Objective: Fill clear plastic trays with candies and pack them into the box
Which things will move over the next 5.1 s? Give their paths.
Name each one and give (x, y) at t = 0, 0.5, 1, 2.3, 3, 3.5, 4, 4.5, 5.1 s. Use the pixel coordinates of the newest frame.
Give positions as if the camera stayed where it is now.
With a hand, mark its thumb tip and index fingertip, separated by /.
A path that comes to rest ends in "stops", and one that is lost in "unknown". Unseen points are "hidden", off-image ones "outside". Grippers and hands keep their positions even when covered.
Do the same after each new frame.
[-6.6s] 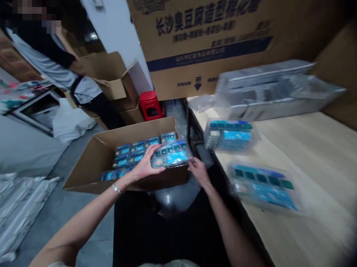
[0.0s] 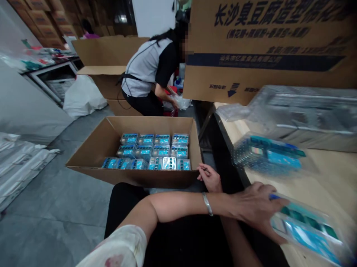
clear tray of blue candies: (310, 234) (174, 152) (180, 150) stops
clear tray of blue candies: (272, 153) (272, 153) (272, 153) (283, 154) (285, 153) (286, 140) (164, 144) (164, 149) (163, 149)
left hand: (289, 248)/(292, 203) (166, 164)/(170, 144) (177, 156)/(178, 145) (274, 166)/(282, 138) (276, 161)/(283, 139) (281, 153)/(286, 128) (160, 153)/(164, 139) (161, 157)/(163, 145) (267, 172)/(281, 136)
right hand: (199, 168)/(198, 165) (200, 172)/(198, 168) (203, 171)/(200, 168) (209, 174)/(204, 169) (208, 174)/(203, 169) (211, 173)/(206, 169) (214, 171)/(211, 168) (208, 170)/(207, 168) (208, 173)/(205, 169)

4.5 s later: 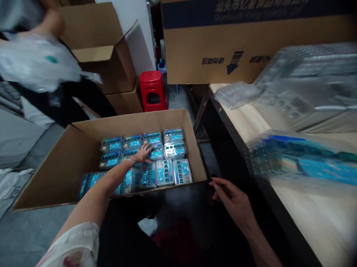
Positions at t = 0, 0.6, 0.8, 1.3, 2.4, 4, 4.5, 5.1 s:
clear tray of blue candies: (312, 159) (312, 159) (318, 161) (310, 139) (131, 156) stops
clear tray of blue candies: hidden hidden hidden (339, 180) hidden (154, 138) (107, 160) (108, 160)
left hand: (151, 163)/(152, 147) (327, 204)/(335, 130) (311, 192)/(324, 141) (305, 168)/(317, 116) (126, 166)/(132, 151) (143, 160)/(147, 124) (96, 172)/(100, 154) (111, 159)/(112, 147)
right hand: (213, 185)/(210, 179) (214, 189)/(209, 183) (220, 191)/(214, 186) (228, 193)/(220, 186) (206, 184)/(206, 179) (220, 191)/(215, 181) unknown

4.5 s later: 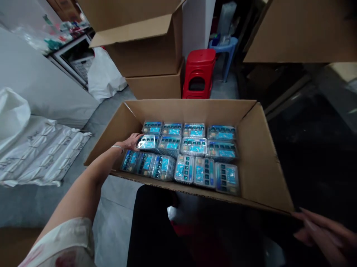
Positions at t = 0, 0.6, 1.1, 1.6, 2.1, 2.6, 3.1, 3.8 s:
clear tray of blue candies: outside outside outside outside (221, 159) (233, 180) (254, 187) (254, 187)
clear tray of blue candies: hidden hidden hidden outside outside outside outside (322, 170)
left hand: (139, 150)/(143, 134) (155, 142)/(157, 130) unknown

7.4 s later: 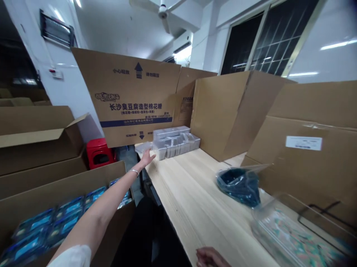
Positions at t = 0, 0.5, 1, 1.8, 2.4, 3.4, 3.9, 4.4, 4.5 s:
small stack of empty clear trays: hidden hidden hidden (166, 187) (171, 193) (167, 188) (153, 183) (151, 186) (152, 187)
empty clear plastic tray: hidden hidden hidden hidden hidden (175, 187) (189, 178) stops
left hand: (156, 153)/(153, 148) (162, 157)/(153, 150) (162, 157)/(157, 150) (170, 187)/(166, 169) (177, 194)/(176, 178) (173, 186)/(172, 173) (157, 178)/(159, 176) (154, 182)/(156, 179) (155, 182)/(157, 180)

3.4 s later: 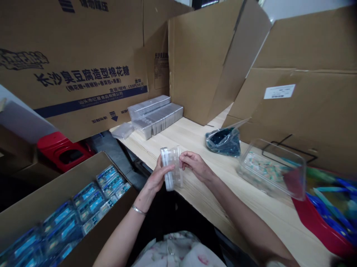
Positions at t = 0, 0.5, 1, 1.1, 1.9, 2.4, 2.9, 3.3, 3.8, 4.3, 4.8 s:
small stack of empty clear trays: (167, 168) (151, 169) (149, 172) (150, 172) (152, 166) (158, 158) (155, 155) stops
empty clear plastic tray: (177, 166) (186, 152) (182, 152) (182, 152) (182, 150) (173, 147) (189, 140) (185, 149) (186, 151) stops
left hand: (174, 165)/(168, 152) (154, 163)/(154, 159) (151, 167)/(152, 163) (152, 166)/(153, 162) (154, 161)/(155, 159) (163, 153)/(156, 144) (180, 154)/(166, 135) (189, 150)/(184, 135) (190, 153)/(188, 138) (192, 155)/(190, 142) (191, 156)/(189, 142)
right hand: (181, 157)/(180, 160) (184, 145)/(184, 146) (175, 154)/(174, 156) (176, 153)/(175, 156) (174, 154)/(174, 155) (180, 141)/(180, 143) (195, 136)/(195, 139) (189, 141)/(185, 145) (188, 143)/(186, 146) stops

